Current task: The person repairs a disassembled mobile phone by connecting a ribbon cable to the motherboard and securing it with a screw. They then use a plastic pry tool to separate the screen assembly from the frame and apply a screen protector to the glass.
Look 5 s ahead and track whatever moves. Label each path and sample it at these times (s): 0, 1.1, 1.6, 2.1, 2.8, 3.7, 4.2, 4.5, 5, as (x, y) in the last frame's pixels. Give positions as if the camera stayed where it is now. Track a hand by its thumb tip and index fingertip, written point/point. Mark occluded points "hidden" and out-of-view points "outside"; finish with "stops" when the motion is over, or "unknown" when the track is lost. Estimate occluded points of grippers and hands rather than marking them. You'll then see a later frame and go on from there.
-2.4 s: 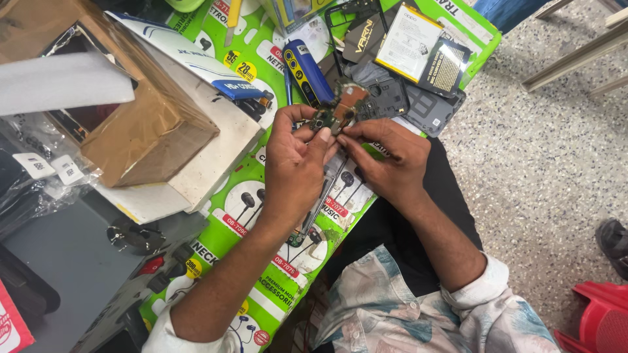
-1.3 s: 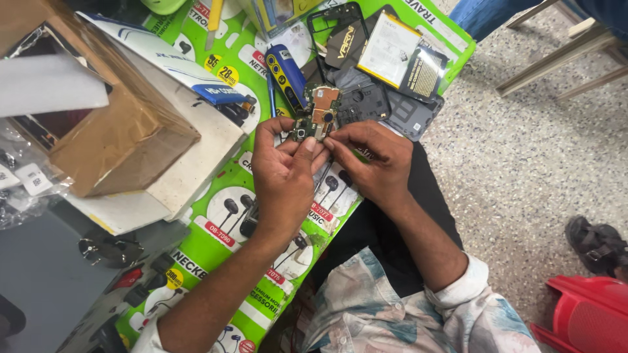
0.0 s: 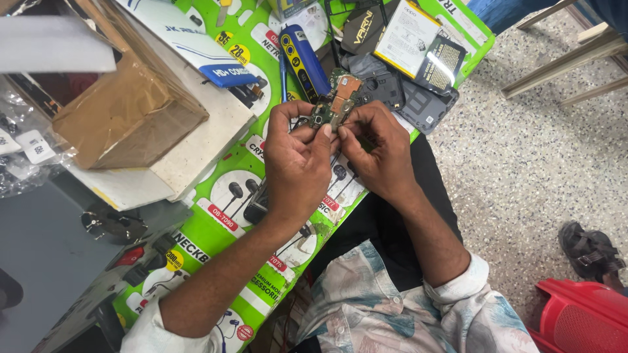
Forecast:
green phone motherboard with copper shield: (335, 103) (349, 112) (351, 112) (358, 115) (361, 115) (334, 99) (324, 102) (326, 107) (328, 117)
white and yellow phone battery: (408, 39) (408, 39) (408, 39) (408, 39) (408, 39) (408, 39) (454, 46) (560, 100) hidden
left hand: (329, 128)/(313, 108) (331, 117)/(338, 97) (345, 129)/(346, 115) (356, 135)/(350, 118) (362, 136)/(356, 109) (337, 116)/(328, 96) (326, 115)/(318, 96) (329, 120)/(322, 100) (329, 131)/(323, 111)
right hand: (342, 131)/(348, 123) (364, 116)/(371, 88) (361, 121)/(365, 110) (363, 122)/(368, 108) (365, 121)/(371, 108) (399, 87)/(465, 38) (472, 52)/(481, 32) (588, 102)/(573, 95) (425, 134)/(412, 115)

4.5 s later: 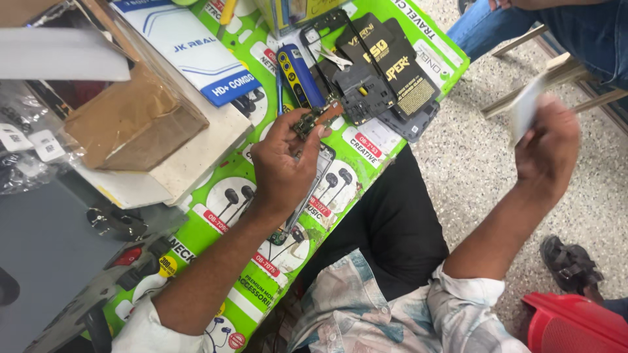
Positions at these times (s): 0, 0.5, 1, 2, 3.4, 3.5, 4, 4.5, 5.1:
green phone motherboard with copper shield: (318, 118) (320, 127) (321, 128) (345, 143) (279, 103) (277, 103) (320, 123) (327, 132) (328, 144)
left hand: (320, 130)/(314, 111) (321, 140)/(314, 122) (323, 140)/(316, 120) (339, 159)/(339, 135) (281, 114)/(266, 93) (280, 115)/(256, 93) (316, 130)/(311, 112) (329, 142)/(320, 131) (331, 152)/(329, 133)
right hand: (551, 109)/(538, 103) (410, 143)/(397, 127) (407, 128)/(409, 122) (351, 146)/(404, 127) (337, 146)/(338, 137) (329, 153)/(329, 143) (350, 138)/(352, 129) (340, 135)/(343, 126) (339, 141)/(346, 132)

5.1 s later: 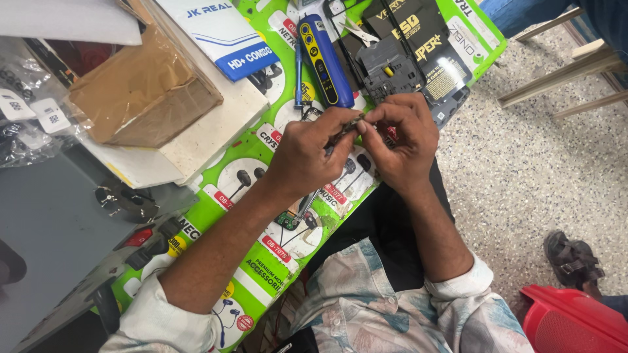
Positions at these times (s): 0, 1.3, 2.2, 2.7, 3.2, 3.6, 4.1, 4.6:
green phone motherboard with copper shield: (351, 126) (352, 111) (359, 120) (349, 126) (306, 64) (364, 119) (365, 117) (373, 114)
left hand: (354, 134)/(355, 113) (348, 124)/(351, 102) (352, 140)/(353, 114) (350, 137)/(351, 111) (303, 88)/(286, 63) (354, 136)/(352, 115) (357, 136)/(356, 113) (358, 137)/(360, 114)
right hand: (361, 123)/(371, 114) (357, 127)/(373, 117) (352, 131)/(364, 123) (350, 128)/(364, 123) (348, 130)/(352, 122) (357, 127)/(372, 120) (356, 129)/(370, 120) (365, 125)/(377, 119)

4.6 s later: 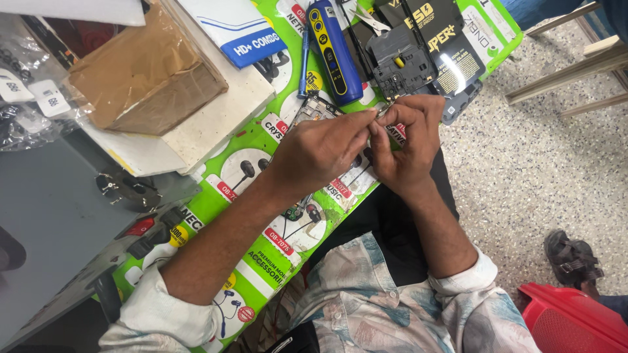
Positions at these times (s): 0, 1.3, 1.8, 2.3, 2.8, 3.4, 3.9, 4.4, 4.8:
green phone motherboard with copper shield: (383, 110) outside outside hidden hidden hidden hidden hidden hidden
opened phone chassis with orange ribbon cable: (302, 157) (302, 157) (302, 157) (302, 157) (285, 144) (284, 147) (289, 148) stops
left hand: (367, 133)/(369, 110) (365, 136)/(385, 119) (379, 136)/(398, 120) (311, 98)/(301, 90) (304, 186)/(272, 106) (293, 185)/(280, 116) (292, 181)/(287, 122) (300, 175)/(294, 137) (301, 176)/(294, 136)
right hand: (373, 121)/(386, 116) outside outside unknown

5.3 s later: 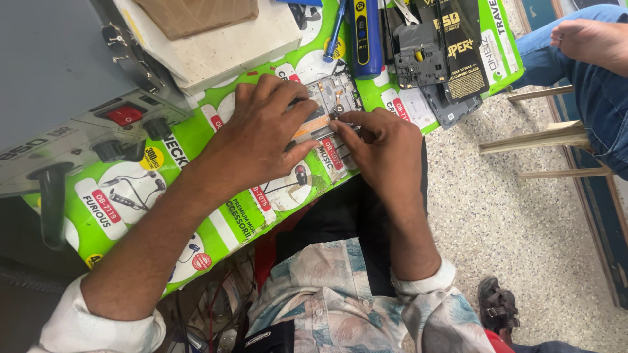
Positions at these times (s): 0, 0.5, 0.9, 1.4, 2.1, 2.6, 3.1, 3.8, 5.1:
opened phone chassis with orange ribbon cable: (314, 111) (309, 110) (312, 112) (313, 110) (323, 111) (361, 147) stops
left hand: (310, 151)/(314, 109) (312, 148)/(326, 103) (312, 150)/(325, 122) (312, 152)/(323, 124) (317, 150)/(328, 123) (338, 203)/(350, 173) (371, 92)/(368, 87) (352, 54)/(348, 50) (243, 128)/(229, 121)
right hand: (335, 126)/(343, 115) (338, 122)/(345, 119) (401, 96)/(388, 111) (339, 126)/(340, 111) (344, 115)/(352, 104) (467, 149)/(460, 170) (458, 166)/(451, 180) (456, 177)/(450, 193) (456, 170)/(447, 188)

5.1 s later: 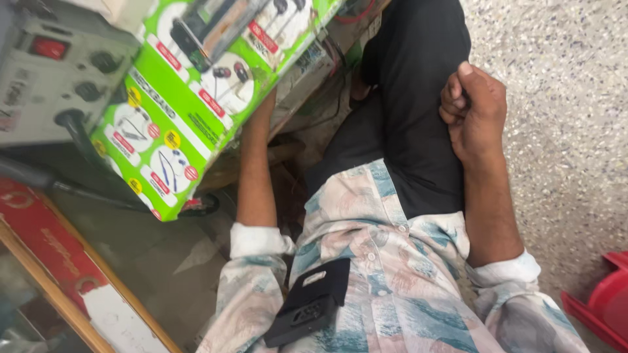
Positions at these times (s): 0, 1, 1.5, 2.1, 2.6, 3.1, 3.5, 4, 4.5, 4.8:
clear plastic compartment box of parts: hidden hidden hidden (307, 138) (337, 123) (334, 115) (337, 120) (323, 114) (367, 68) (415, 22)
left hand: (264, 88)/(252, 84) (264, 134)/(250, 135) (268, 139)/(264, 136) (372, 169)/(367, 165) (392, 179)/(384, 169) (390, 173)/(383, 166) (394, 174)/(386, 168) (384, 178)/(379, 170) (386, 171)/(390, 145) (368, 149)/(357, 132)
right hand: (466, 65)/(460, 93) (467, 72)/(465, 97) (464, 75)/(472, 102) (397, 87)/(424, 109) (294, 118)/(320, 119) (304, 169)/(310, 163) (336, 132)/(321, 127) (377, 151)/(368, 106) (411, 40)/(400, 22) outside

